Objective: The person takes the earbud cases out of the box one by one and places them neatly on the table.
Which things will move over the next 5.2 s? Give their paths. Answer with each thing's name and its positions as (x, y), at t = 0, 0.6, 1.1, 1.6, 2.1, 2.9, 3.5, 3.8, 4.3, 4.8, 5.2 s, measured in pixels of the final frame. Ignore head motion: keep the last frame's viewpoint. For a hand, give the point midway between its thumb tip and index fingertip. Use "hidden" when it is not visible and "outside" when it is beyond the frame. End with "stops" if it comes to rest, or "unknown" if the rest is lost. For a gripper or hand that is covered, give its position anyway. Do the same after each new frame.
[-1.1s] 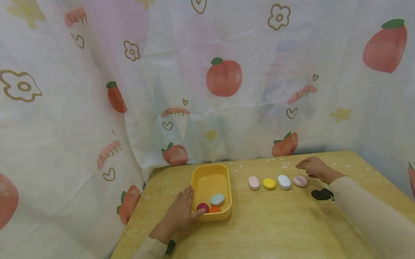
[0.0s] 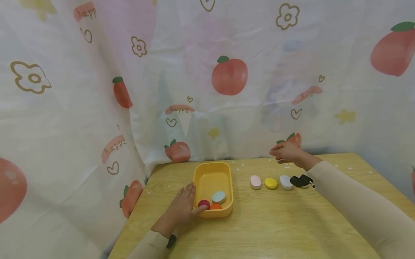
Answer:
right hand: (277, 151) (257, 151) (245, 158) (235, 167) (230, 174) (218, 185) (216, 191) (215, 193) (216, 195) (217, 196) (217, 199)

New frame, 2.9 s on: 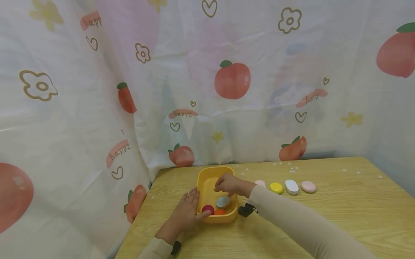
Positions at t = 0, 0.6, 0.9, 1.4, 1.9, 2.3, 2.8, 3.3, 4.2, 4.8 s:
light blue earbud case: (223, 202) (223, 202) (223, 202) hidden hidden hidden hidden (216, 202) (214, 193) (217, 190)
right hand: (222, 189) (219, 195) (219, 197) (220, 200) (221, 201) (221, 204) (220, 204) (219, 202) (218, 191) (221, 188)

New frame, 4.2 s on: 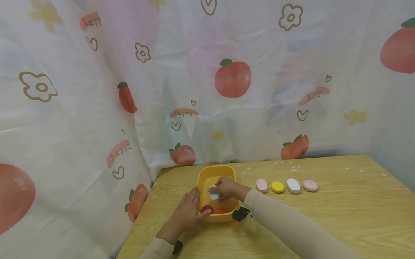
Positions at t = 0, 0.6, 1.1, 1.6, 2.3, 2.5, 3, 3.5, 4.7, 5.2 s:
light blue earbud case: (214, 192) (218, 190) (222, 190) (233, 189) (247, 192) (251, 195) (260, 200) (266, 206) stops
right hand: (219, 190) (222, 188) (226, 187) (237, 185) (251, 188) (255, 192) (264, 196) (270, 201) stops

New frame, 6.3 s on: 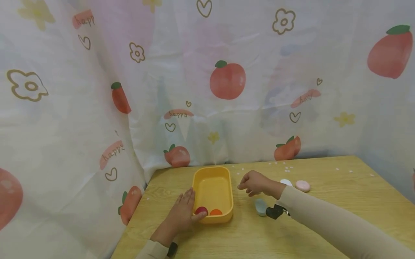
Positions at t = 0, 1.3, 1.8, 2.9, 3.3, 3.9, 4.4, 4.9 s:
right hand: (246, 187) (218, 192) (214, 198) (213, 209) (214, 210) (220, 213) (218, 212) (217, 207)

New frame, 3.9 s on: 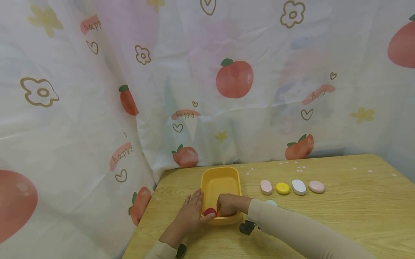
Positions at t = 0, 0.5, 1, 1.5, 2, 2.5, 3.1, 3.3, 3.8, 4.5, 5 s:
orange earbud case: (220, 214) (219, 212) (221, 210) (224, 207) (228, 203) (234, 203) (246, 201) (250, 201) (259, 202) (273, 202) (284, 206)
right hand: (229, 215) (226, 214) (226, 209) (228, 205) (233, 201) (239, 200) (249, 198) (253, 197) (262, 198) (276, 198) (287, 203)

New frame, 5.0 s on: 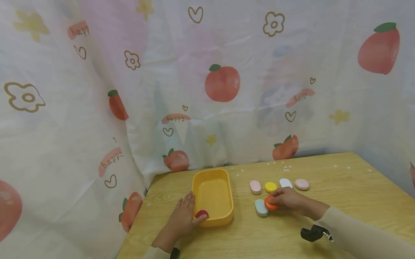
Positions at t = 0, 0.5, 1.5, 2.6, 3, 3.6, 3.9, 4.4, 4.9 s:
orange earbud case: (272, 203) (276, 204) (279, 207) stops
right hand: (275, 200) (279, 201) (285, 204) (286, 204) (285, 201) (271, 195) (261, 194) (245, 193) (233, 194)

